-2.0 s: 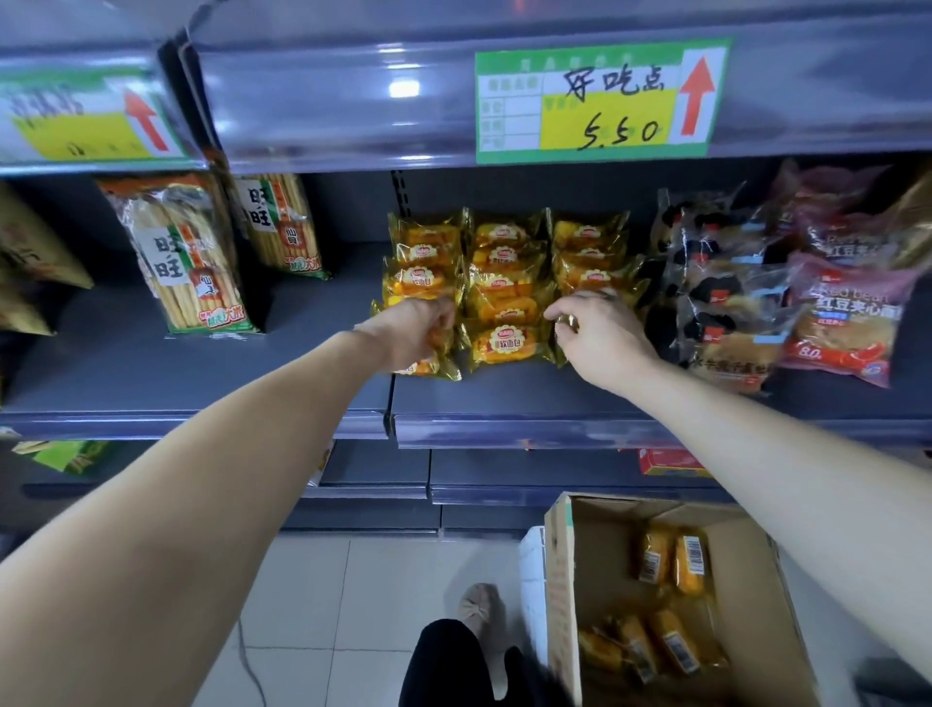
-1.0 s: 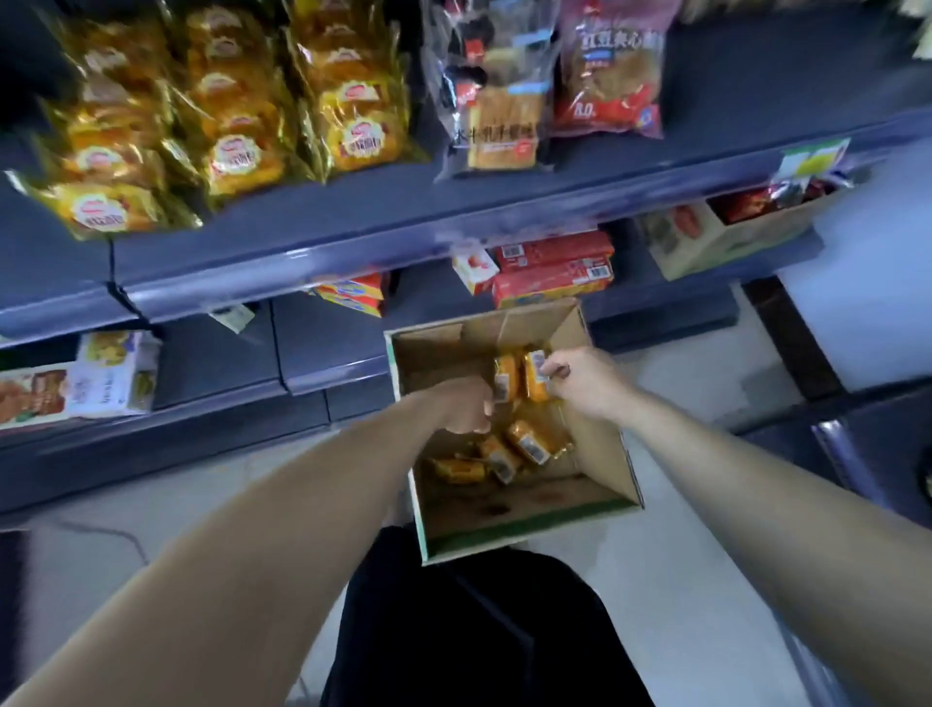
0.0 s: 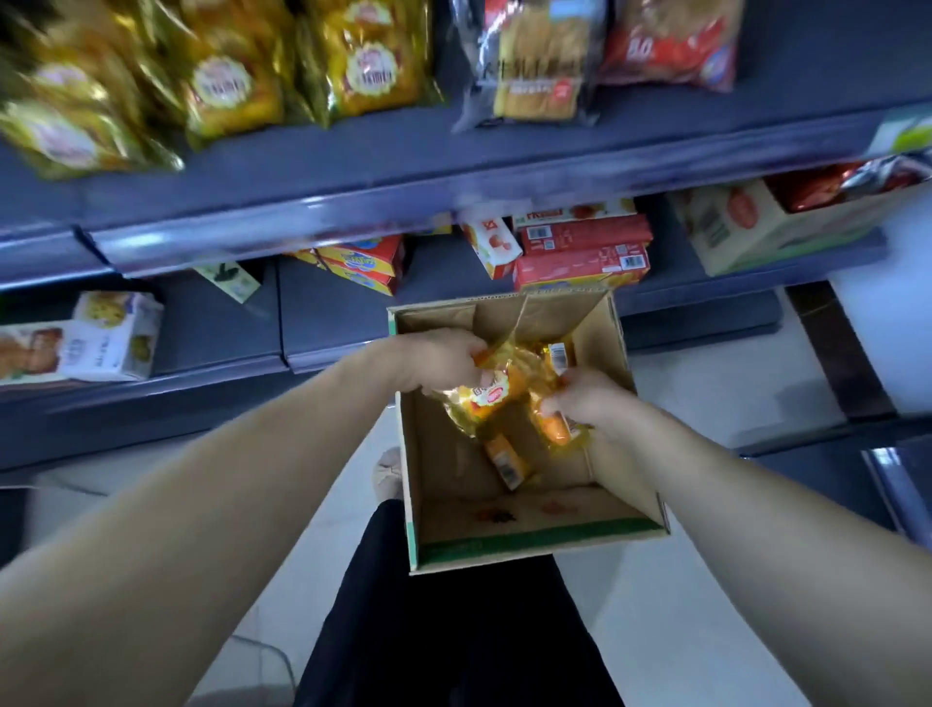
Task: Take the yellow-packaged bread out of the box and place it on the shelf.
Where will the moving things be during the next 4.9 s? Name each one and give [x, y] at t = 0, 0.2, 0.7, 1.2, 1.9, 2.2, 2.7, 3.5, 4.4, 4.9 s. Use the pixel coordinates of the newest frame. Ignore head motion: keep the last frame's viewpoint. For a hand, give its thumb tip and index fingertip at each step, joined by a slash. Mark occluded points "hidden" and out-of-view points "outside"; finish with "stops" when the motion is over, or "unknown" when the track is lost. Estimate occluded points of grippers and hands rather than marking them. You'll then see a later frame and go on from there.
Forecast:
yellow-packaged bread: [488, 388] [497, 309] [289, 9] outside [27, 135] [54, 151] [98, 167] [69, 161] stops
yellow-packaged bread: [553, 417] [579, 325] [556, 7] outside [158, 2] [178, 52] [212, 116] stops
yellow-packaged bread: [505, 461] [505, 461] [505, 461] [505, 461] [505, 461] [505, 461] [505, 461] [505, 461] [511, 458] [513, 415]
left hand: [496, 374]/[488, 360] [497, 301]/[507, 310] outside outside outside [25, 174]/outside [30, 153]/outside [407, 215]/[434, 212] [506, 430]/[504, 437] [509, 390]/[497, 388]
right hand: [541, 413]/[545, 405] [577, 325]/[565, 316] outside outside [199, 2]/outside [222, 68]/[200, 2] [239, 96]/[268, 70] [535, 266]/[513, 263] [544, 378]/[561, 374] [548, 371]/[560, 358]

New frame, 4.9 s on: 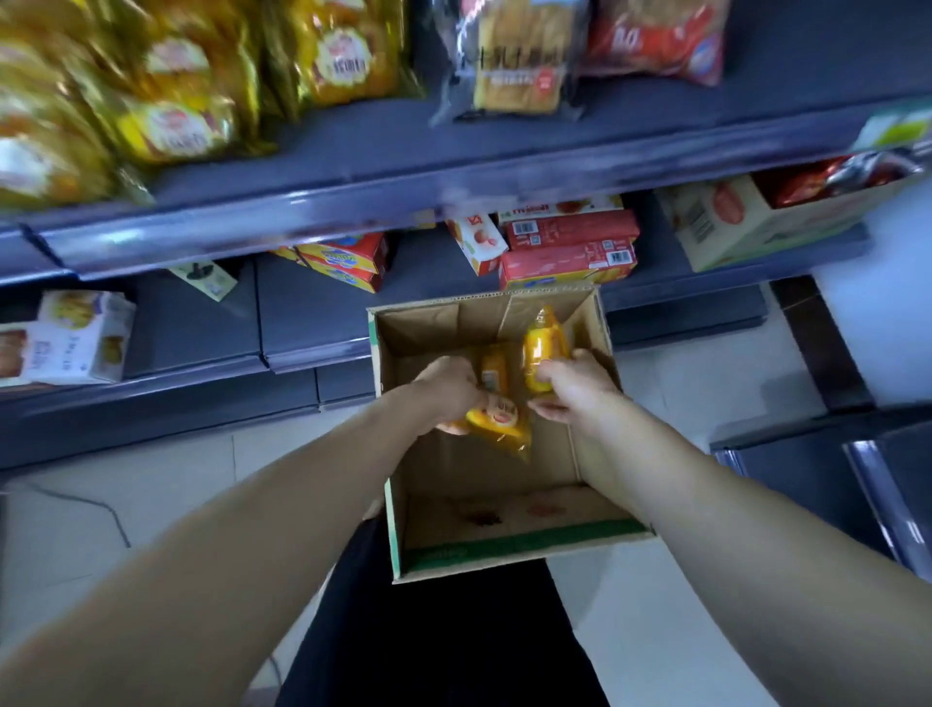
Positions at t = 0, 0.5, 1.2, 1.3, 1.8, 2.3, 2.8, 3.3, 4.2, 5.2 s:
yellow-packaged bread: [498, 418] [478, 236] outside outside outside [84, 41] [313, 59] [368, 97] [359, 100] [359, 100]
yellow-packaged bread: [543, 351] [617, 133] outside [403, 28] [341, 73] [336, 76] hidden hidden [354, 57] [354, 57]
yellow-packaged bread: [494, 370] [494, 370] [494, 370] [494, 370] [494, 370] [494, 370] [494, 370] [494, 370] [493, 371] [509, 200]
left hand: [494, 393]/[482, 391] [430, 245]/[409, 207] outside outside outside outside [324, 28]/outside [370, 62]/outside [452, 294]/[480, 292] [367, 169]/[372, 125]
right hand: [534, 372]/[546, 358] [643, 182]/[615, 169] outside outside [378, 47]/outside [385, 12]/outside outside [505, 146]/[484, 116] [485, 380]/[502, 354] [521, 203]/[462, 173]

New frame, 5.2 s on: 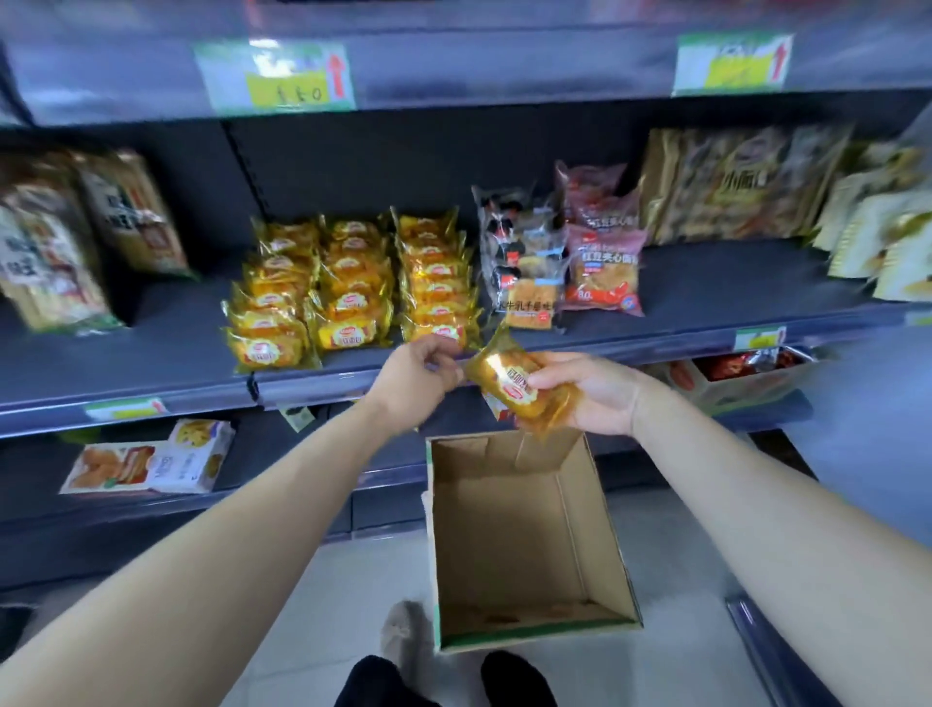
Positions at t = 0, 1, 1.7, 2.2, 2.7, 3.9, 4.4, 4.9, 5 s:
yellow-packaged bread: [349, 332] [349, 332] [349, 332] [349, 332] [353, 311] [349, 320] stops
yellow-packaged bread: [520, 383] [347, 346] [336, 348] [348, 339] [354, 342] stops
left hand: [459, 369]/[461, 351] [323, 336]/[321, 300] [286, 314]/[297, 302] [315, 340]/[314, 271] [340, 343]/[320, 282] [353, 268]/[335, 262] [358, 250]/[342, 256] [354, 249]/[325, 242] [352, 250]/[332, 248]
right hand: [525, 387]/[499, 372] [390, 321]/[388, 301] [367, 319]/[379, 304] [357, 334]/[386, 279] [379, 317]/[389, 276] [367, 230]/[384, 252] [366, 208]/[386, 238] [377, 220]/[387, 233] [379, 219]/[386, 234]

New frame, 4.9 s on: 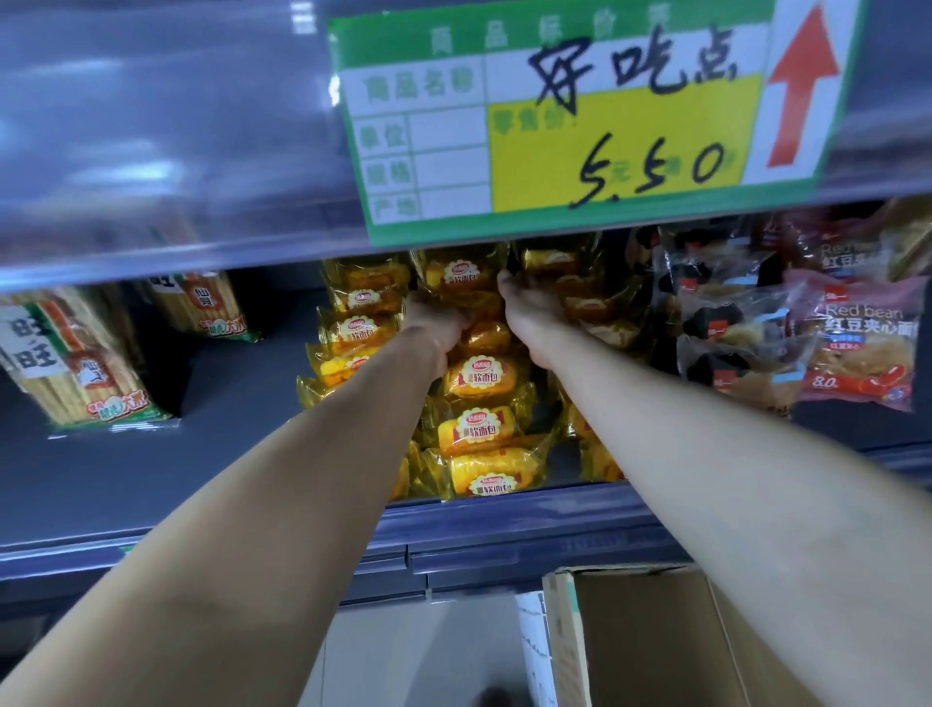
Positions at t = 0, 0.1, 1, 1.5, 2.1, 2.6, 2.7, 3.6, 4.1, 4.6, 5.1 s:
left hand: [476, 312]/[429, 295] [475, 315]/[440, 304] [468, 318]/[437, 289] [451, 342]/[474, 338] [456, 379]/[471, 375] [458, 372]/[463, 366] [454, 382]/[471, 380] [464, 413]/[464, 395] [455, 401]/[449, 395] [435, 399]/[421, 387] [432, 399]/[442, 385]
right hand: [508, 269]/[512, 280] [512, 268]/[513, 282] [500, 270]/[503, 274] [508, 278]/[506, 293] [536, 331]/[536, 337] [524, 336]/[520, 333] [520, 343]/[517, 337] [530, 347]/[538, 336] [529, 361]/[520, 359] [544, 414]/[539, 385] [537, 426]/[536, 418]

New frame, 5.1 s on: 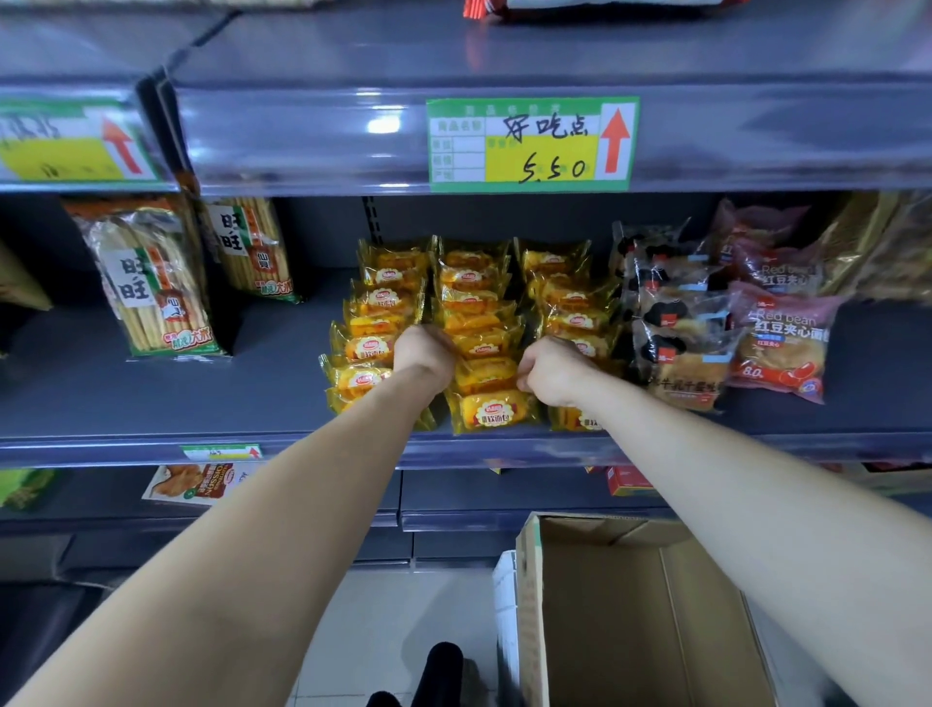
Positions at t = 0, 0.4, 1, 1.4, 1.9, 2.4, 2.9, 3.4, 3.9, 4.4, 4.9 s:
left hand: [438, 351]/[447, 344] [428, 346]/[416, 328] [431, 343]/[428, 322] [476, 401]/[441, 342] [456, 371]/[438, 327] [320, 398]/[304, 384] [344, 347]/[347, 359] [336, 319]/[348, 333] [334, 285]/[342, 299] [360, 287]/[361, 289] [344, 321]/[364, 338]
right hand: [517, 378]/[518, 375] [520, 360]/[530, 354] [523, 330]/[519, 303] [520, 413]/[517, 380] [521, 363]/[530, 340] [421, 387]/[428, 384] [400, 335]/[422, 352] [402, 317]/[427, 340] [413, 303]/[432, 328] stops

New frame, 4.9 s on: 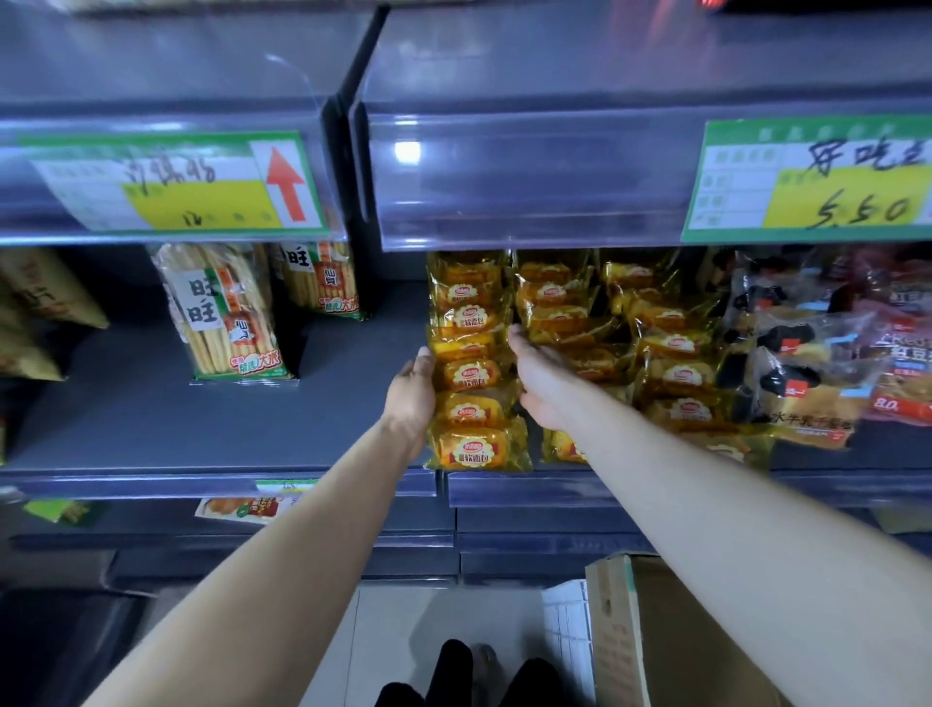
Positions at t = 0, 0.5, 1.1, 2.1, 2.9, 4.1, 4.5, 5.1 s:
clear and black toast packet: [813, 402] [813, 402] [813, 402] [813, 402] [836, 401] [835, 388] stops
left hand: [427, 347]/[443, 362] [413, 332]/[412, 329] [440, 416]/[447, 423] [735, 438]/[699, 407] [740, 456]/[639, 380] [700, 363]/[623, 350] [702, 338]/[614, 330] [709, 328]/[624, 316]
right hand: [508, 322]/[514, 345] [529, 302]/[522, 319] [520, 397]/[531, 399] [797, 418]/[773, 424] [739, 387]/[740, 368] [733, 322]/[714, 335] [724, 302]/[711, 315] [720, 293]/[698, 295]

